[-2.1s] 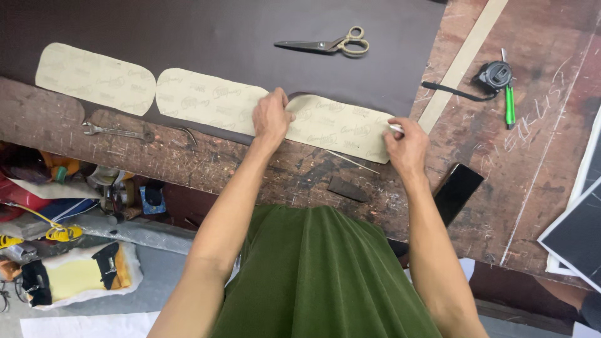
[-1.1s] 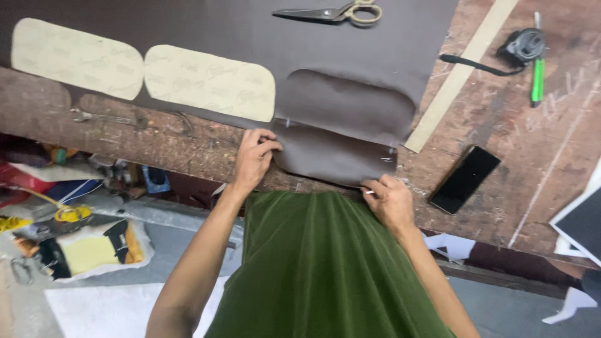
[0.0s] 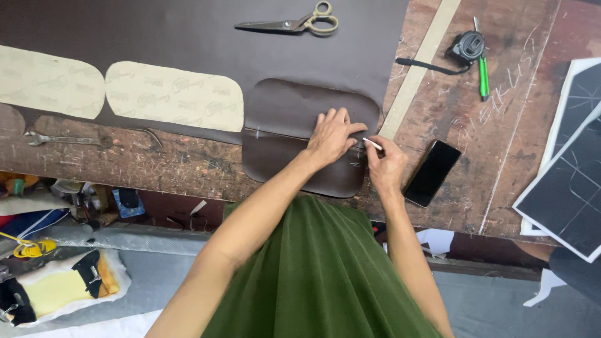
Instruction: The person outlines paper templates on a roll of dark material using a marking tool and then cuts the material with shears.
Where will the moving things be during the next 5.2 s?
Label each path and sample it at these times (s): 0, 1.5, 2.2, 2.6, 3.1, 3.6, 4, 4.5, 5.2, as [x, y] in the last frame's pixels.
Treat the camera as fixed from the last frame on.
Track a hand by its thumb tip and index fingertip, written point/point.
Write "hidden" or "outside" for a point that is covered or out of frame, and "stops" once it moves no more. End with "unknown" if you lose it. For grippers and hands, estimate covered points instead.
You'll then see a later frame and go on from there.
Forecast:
cream-backed rounded template: [299, 164] [299, 164] [302, 164] [308, 157] [306, 117] [276, 123] [133, 158] [66, 141] hidden
dark brown rounded leather cutout: [312, 108] [312, 108] [312, 108] [312, 108] [312, 108] [273, 87] [140, 136] [91, 132] hidden
white marking chalk: [372, 144] [374, 148] [376, 171] [373, 186] [379, 119] [345, 133] [212, 128] [131, 135] [126, 107]
left hand: [353, 144]/[364, 127] [352, 146]/[366, 126] [256, 161]/[245, 145] [258, 178]/[260, 170] [264, 98]/[244, 74] [235, 106]/[232, 88] [57, 150]/[42, 125] [20, 161]/[10, 120] unknown
right hand: [369, 141]/[372, 136] [369, 143]/[372, 140] [363, 177]/[369, 166] [363, 185]/[360, 174] [365, 121]/[376, 110] [325, 137]/[335, 115] [200, 149]/[195, 137] [120, 153]/[116, 143] [118, 107]/[126, 108]

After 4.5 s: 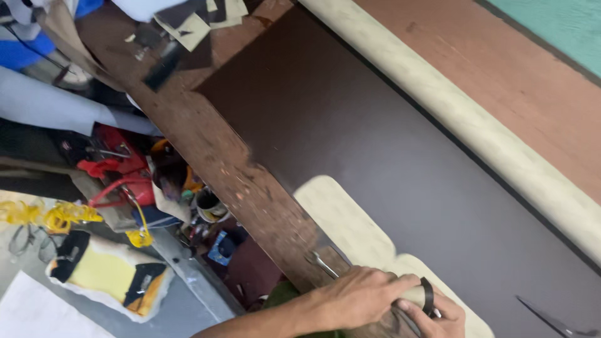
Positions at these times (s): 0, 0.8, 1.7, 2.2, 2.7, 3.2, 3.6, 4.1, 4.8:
cream-backed rounded template: [445, 300] [445, 300] [420, 264] [416, 262] [414, 260] [417, 262] [420, 263] [426, 267] [428, 270]
white marking chalk: [436, 313] [413, 270] outside outside stops
right hand: [401, 303]/[402, 290] [407, 249]/[406, 250] outside outside outside outside outside outside outside

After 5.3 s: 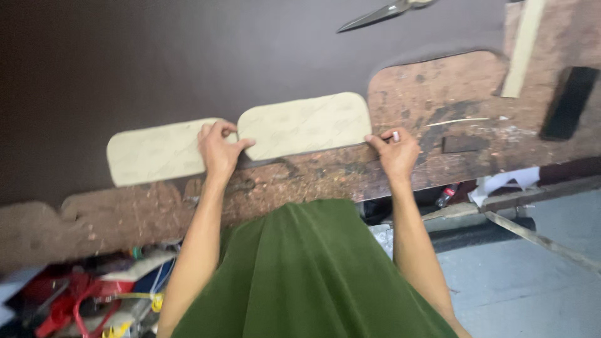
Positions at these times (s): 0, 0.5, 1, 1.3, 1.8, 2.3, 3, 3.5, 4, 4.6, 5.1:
white marking chalk: [395, 136] [396, 134] [432, 108] [439, 96] stops
dark pointed flat weight: [465, 144] [465, 144] [465, 144] [465, 144] [465, 144] [465, 144] [465, 144] [461, 138] [400, 141] [303, 130] [303, 127]
right hand: [369, 136]/[384, 139] [376, 138]/[391, 139] [439, 111]/[444, 102] [451, 100]/[452, 89] [448, 107]/[460, 93] [469, 124]/[487, 110] [495, 142]/[512, 129] [461, 151]/[463, 127] [396, 156]/[401, 130] [307, 141]/[301, 120] [369, 137]/[380, 138]

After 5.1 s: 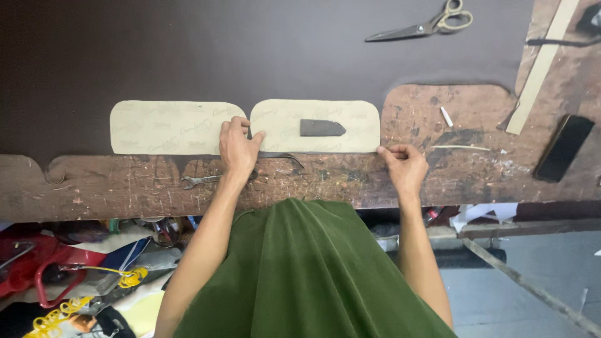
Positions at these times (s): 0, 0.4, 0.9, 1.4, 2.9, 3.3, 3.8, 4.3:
steel wrench: [218, 177] [218, 177] [218, 177] [218, 177] [218, 177] [218, 177] [227, 177] [267, 186]
left hand: [264, 135]/[247, 125] [270, 136]/[247, 125] [269, 138]/[249, 126] [274, 142]/[249, 127] [282, 145]/[250, 126] [282, 145]/[250, 126] [229, 181]/[232, 165] [265, 191]/[277, 185]
right hand: [381, 149]/[392, 151] [372, 147]/[389, 155] [372, 147]/[390, 154] [373, 148]/[390, 154] [371, 146]/[391, 155] [372, 147]/[392, 155] [387, 143]/[396, 147] [341, 184]/[336, 177]

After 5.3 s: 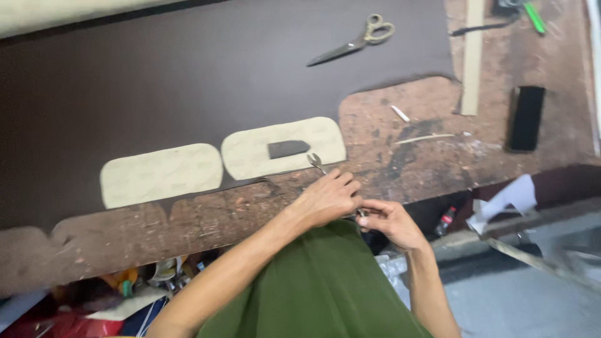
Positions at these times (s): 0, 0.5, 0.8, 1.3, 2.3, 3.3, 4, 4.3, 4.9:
steel wrench: [336, 186] [257, 206] [193, 229] [183, 246] [196, 242] stops
brass-handled shears: [354, 45] [354, 45] [354, 45] [345, 62] [370, 210] [342, 202] [338, 199] [341, 200] [344, 204]
left hand: [347, 207]/[351, 201] [261, 210]/[271, 202] [195, 232]/[201, 220] [194, 245]/[195, 231] [326, 167]/[331, 154] [326, 172]/[330, 157] [326, 174]/[330, 160] [326, 176]/[331, 162] [326, 180]/[331, 165]
right hand: [361, 221]/[354, 206] [362, 174]/[359, 165] [378, 97]/[370, 85] [366, 61]/[357, 55] [388, 242]/[383, 229] [341, 237]/[343, 231] [339, 235]/[341, 230] [344, 238]/[347, 232] [355, 241]/[357, 237]

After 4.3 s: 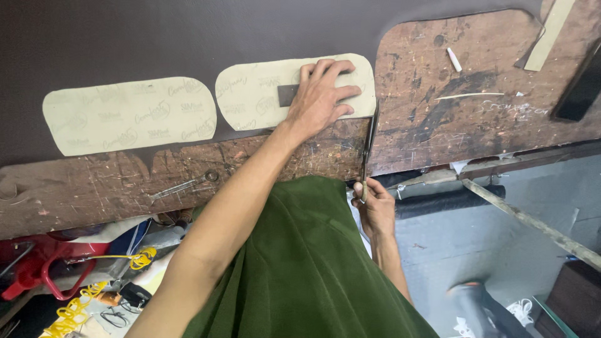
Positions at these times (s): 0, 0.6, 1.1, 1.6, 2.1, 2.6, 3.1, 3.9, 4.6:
brass-handled shears: [367, 152] [372, 157] [373, 151] [375, 149] [373, 146] [371, 142] [371, 140] [370, 135] [371, 134]
right hand: [357, 186]/[360, 178] [369, 190]/[371, 184] [370, 184]/[372, 177] [374, 183]/[375, 175] [372, 179]/[374, 171] [372, 175]/[373, 167] [371, 170]/[372, 164] [373, 167]/[373, 162] [374, 165]/[375, 159]

